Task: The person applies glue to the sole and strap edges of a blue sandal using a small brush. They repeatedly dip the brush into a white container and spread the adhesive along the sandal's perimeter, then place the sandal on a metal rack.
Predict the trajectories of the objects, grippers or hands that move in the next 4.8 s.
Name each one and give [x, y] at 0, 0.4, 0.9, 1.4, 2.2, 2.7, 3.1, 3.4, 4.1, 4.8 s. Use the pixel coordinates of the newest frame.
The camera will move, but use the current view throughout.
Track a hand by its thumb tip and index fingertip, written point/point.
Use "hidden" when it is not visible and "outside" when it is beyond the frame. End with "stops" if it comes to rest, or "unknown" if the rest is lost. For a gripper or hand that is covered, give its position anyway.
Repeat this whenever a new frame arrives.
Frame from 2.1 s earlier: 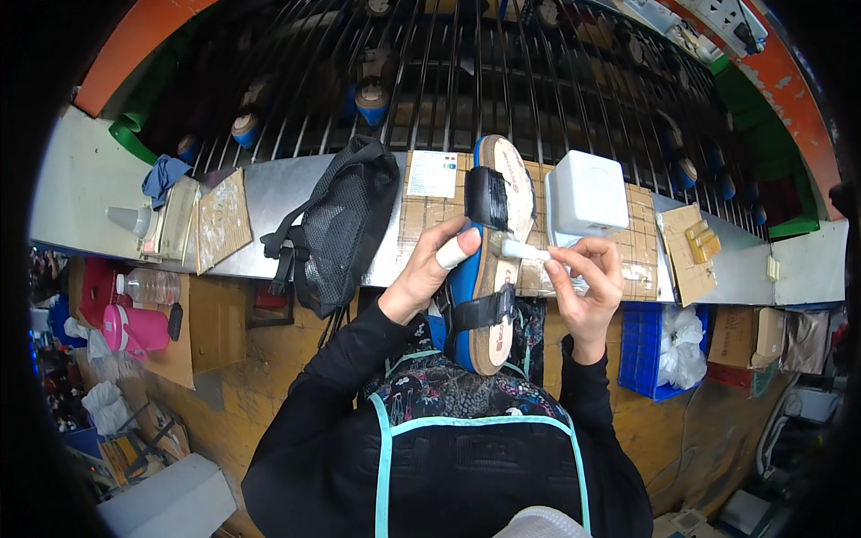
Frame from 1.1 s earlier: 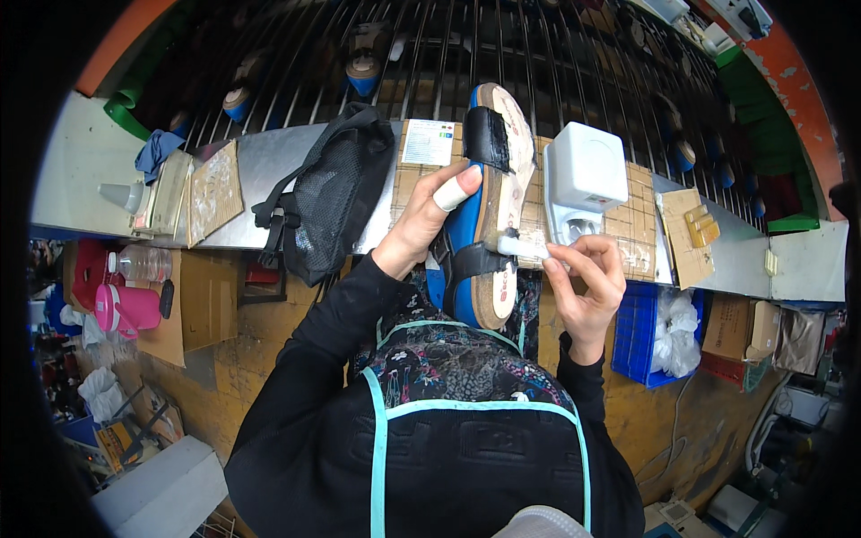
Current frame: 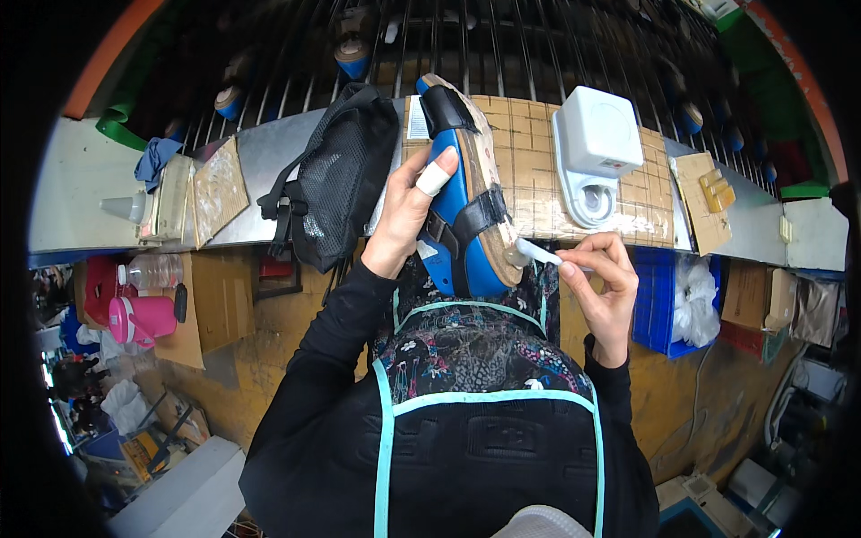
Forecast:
blue sandal with black straps: [464, 188] [470, 186] [489, 189] [484, 218] [475, 183] [462, 172] [470, 181] [477, 201] [468, 152] [472, 174]
small white glue brush: [541, 253] [535, 229] [555, 234] [531, 229] [514, 216] [510, 218] [521, 229] [530, 235] [591, 191] [676, 169]
left hand: [451, 155]/[462, 148] [461, 154]/[463, 146] [471, 122]/[491, 133] [476, 159]/[530, 180] [440, 136]/[480, 140] [437, 113]/[469, 118] [459, 117]/[485, 128] [467, 137]/[499, 149] [459, 138]/[442, 112] [428, 137]/[453, 137]
right hand: [557, 266]/[561, 251] [553, 245]/[560, 230] [567, 243]/[572, 225] [552, 225]/[554, 204] [544, 233]/[551, 218] [539, 226]/[543, 207] [547, 232]/[549, 214] [553, 231]/[555, 212] [522, 233]/[564, 209] [616, 171]/[648, 151]

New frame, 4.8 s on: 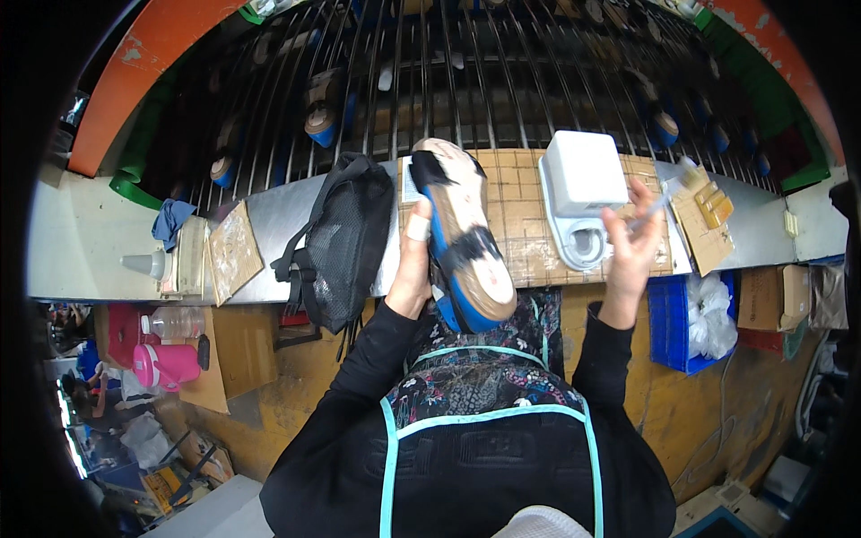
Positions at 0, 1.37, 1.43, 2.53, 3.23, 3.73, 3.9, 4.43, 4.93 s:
blue sandal with black straps: [461, 235] [518, 183] [519, 184] [470, 99] [469, 89] stops
blue sandal with black straps: [663, 125] [663, 125] [663, 125] [663, 125] [663, 125] [647, 110] [663, 115] [523, 271] [410, 313]
small white glue brush: [662, 199] [572, 144] [574, 136] [683, 122] [690, 144] [674, 100] [711, 109] [672, 253] [603, 251]
left hand: [419, 203]/[444, 196] [464, 194]/[504, 184] [463, 201]/[504, 187] [430, 105]/[472, 108] [449, 113]/[463, 135] [471, 172]/[505, 159] [472, 172]/[509, 159] [527, 312]/[568, 249] [335, 320]/[354, 233]
right hand: [602, 212]/[633, 185] [600, 161]/[607, 140] [603, 155]/[610, 131] [662, 110]/[658, 130] [674, 144]/[668, 143] [648, 115]/[673, 119] [682, 113]/[699, 129] [628, 303]/[641, 286] [616, 267]/[620, 261]

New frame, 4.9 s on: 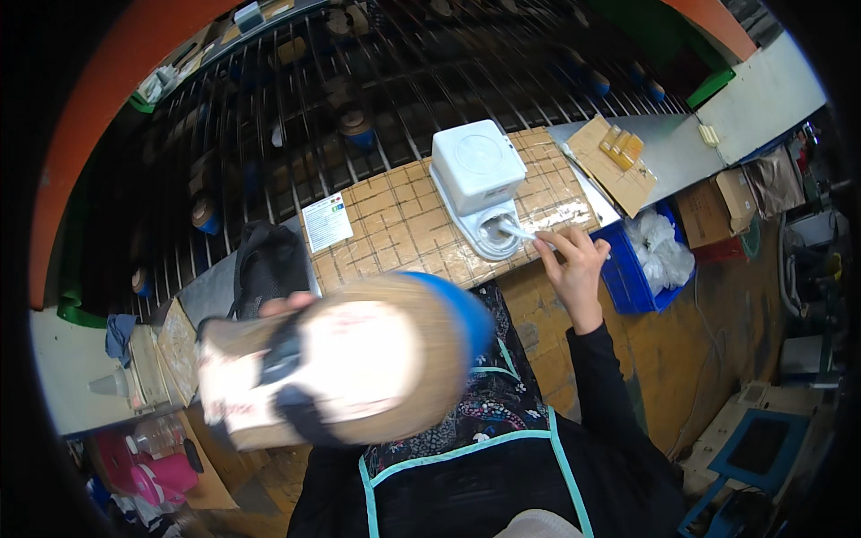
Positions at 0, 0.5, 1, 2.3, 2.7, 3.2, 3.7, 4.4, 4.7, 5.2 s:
blue sandal with black straps: [343, 360] [226, 327] [384, 288] [387, 290] [382, 296] [384, 296] [390, 288] [392, 284] [392, 288] [382, 276]
small white glue brush: [519, 233] [514, 233] [518, 243] [436, 212] [435, 233] [441, 243] [451, 250] [447, 235] [448, 249] [449, 270]
left hand: [275, 389]/[260, 304] [228, 368]/[227, 314] [385, 285]/[340, 258] [403, 284]/[393, 284] [400, 286]/[391, 280] [400, 284]/[393, 271] [403, 272]/[394, 262] [404, 269]/[400, 264] [404, 269]/[397, 262] [391, 255]/[380, 248]
right hand: [538, 243]/[540, 236] [534, 238]/[537, 236] [530, 244]/[528, 247] [459, 224]/[455, 203] [467, 240]/[457, 220] [471, 240]/[461, 219] [480, 255]/[474, 237] [478, 247]/[474, 228] [480, 255]/[472, 235] [474, 275]/[468, 254]

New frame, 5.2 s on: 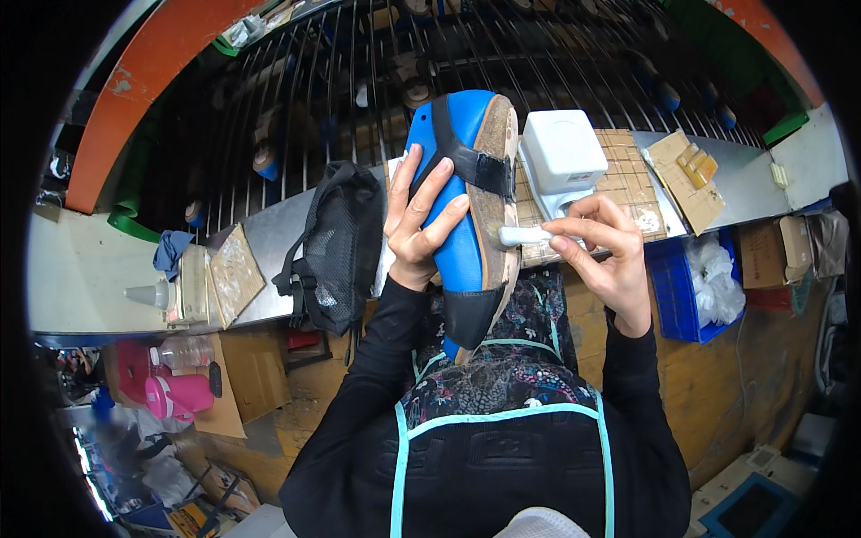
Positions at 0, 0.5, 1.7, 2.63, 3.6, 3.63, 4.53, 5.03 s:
blue sandal with black straps: [471, 222] [463, 209] [444, 203] [461, 188] [445, 171] [447, 171] [476, 167] [482, 184]
small white glue brush: [529, 235] [524, 255] [514, 214] [526, 229] [523, 208] [523, 205] [512, 166] [498, 162]
left hand: [476, 212]/[471, 199] [469, 195]/[455, 181] [446, 189]/[424, 165] [452, 176]/[433, 136] [432, 164]/[416, 124] [431, 165]/[417, 125] [467, 177]/[449, 135] [489, 253]/[478, 196]
right hand: [551, 245]/[549, 224] [544, 266]/[544, 246] [532, 231]/[532, 213] [543, 249]/[540, 233] [542, 225]/[542, 203] [543, 224]/[544, 202] [524, 181]/[522, 158] [509, 174]/[505, 152]

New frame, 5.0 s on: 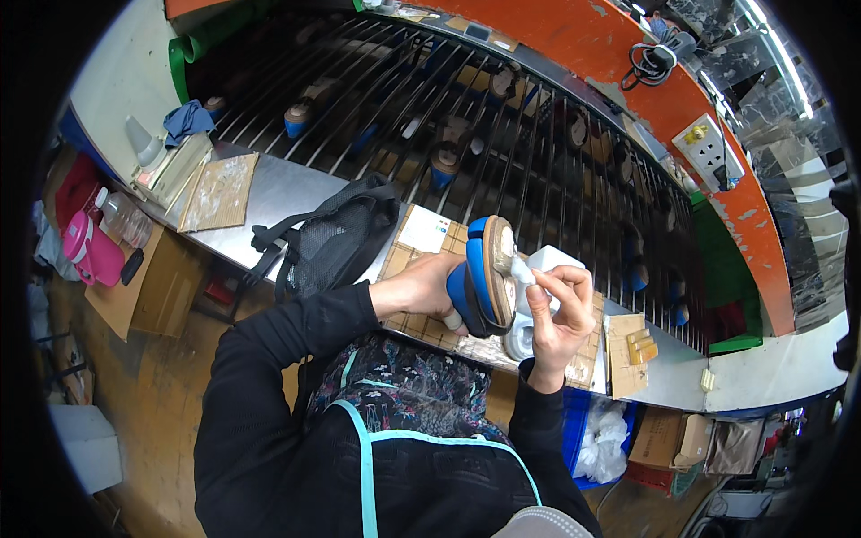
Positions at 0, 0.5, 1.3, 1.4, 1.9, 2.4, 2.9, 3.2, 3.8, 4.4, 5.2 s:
blue sandal with black straps: [484, 276] [468, 295] [441, 299] [427, 292] [394, 275] [452, 310] [455, 306] [455, 304] [459, 308] [449, 307] [448, 303]
small white glue brush: [523, 273] [508, 291] [538, 349] [543, 354] [537, 352] [529, 319] [495, 297] [503, 269] [494, 318] [477, 326] [475, 319]
left hand: [457, 331]/[474, 282] [445, 365]/[469, 328] [413, 312]/[455, 272] [380, 240]/[449, 246] [403, 244]/[461, 266] [438, 271]/[459, 288] [455, 310]/[453, 291] [454, 311]/[452, 286] [456, 281]/[470, 291] [436, 276]/[455, 279] [444, 279]/[454, 280]
right hand: [524, 285]/[534, 269] [511, 301]/[518, 286] [540, 362]/[546, 355] [547, 368]/[551, 364] [546, 362]/[548, 364] [538, 342]/[547, 334] [503, 316]/[514, 302] [513, 293]/[524, 279] [510, 324]/[519, 309] [486, 341]/[491, 329] [484, 335]/[493, 323]

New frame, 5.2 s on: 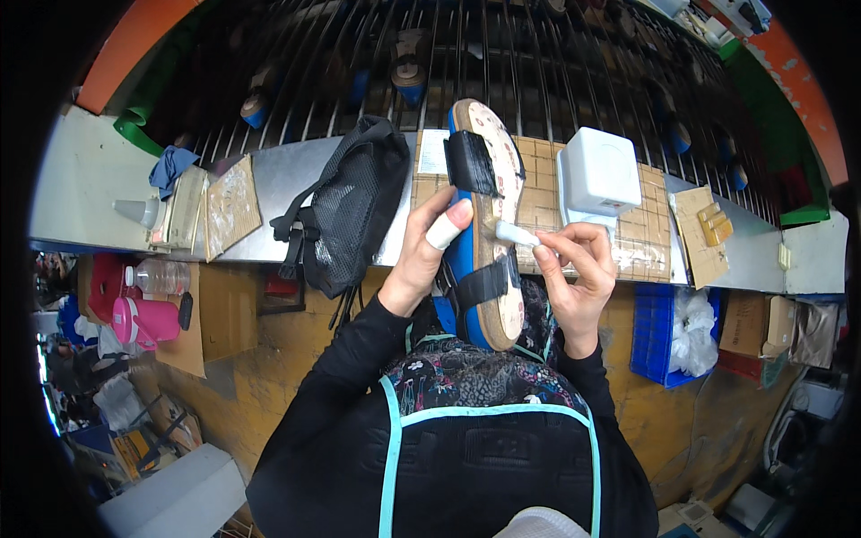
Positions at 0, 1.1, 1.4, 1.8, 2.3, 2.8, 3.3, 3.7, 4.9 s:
blue sandal with black straps: [482, 226] [476, 213] [452, 218] [452, 218] [462, 215] [485, 231] [493, 309] [495, 298] [491, 173]
small white glue brush: [519, 235] [530, 230] [527, 279] [518, 259] [529, 269] [535, 262] [503, 286] [538, 273] [580, 205]
left hand: [465, 203]/[483, 198] [460, 186]/[470, 168] [443, 192]/[440, 168] [451, 200]/[440, 172] [448, 174]/[460, 164] [471, 170]/[497, 179] [494, 286]/[534, 299] [482, 257]/[535, 283] [450, 136]/[508, 157]
right hand: [534, 251]/[541, 234] [544, 249]/[546, 234] [544, 290]/[546, 276] [535, 272]/[540, 258] [543, 278]/[547, 261] [549, 268]/[550, 250] [525, 278]/[518, 260] [561, 258]/[555, 241] [597, 223]/[597, 210]

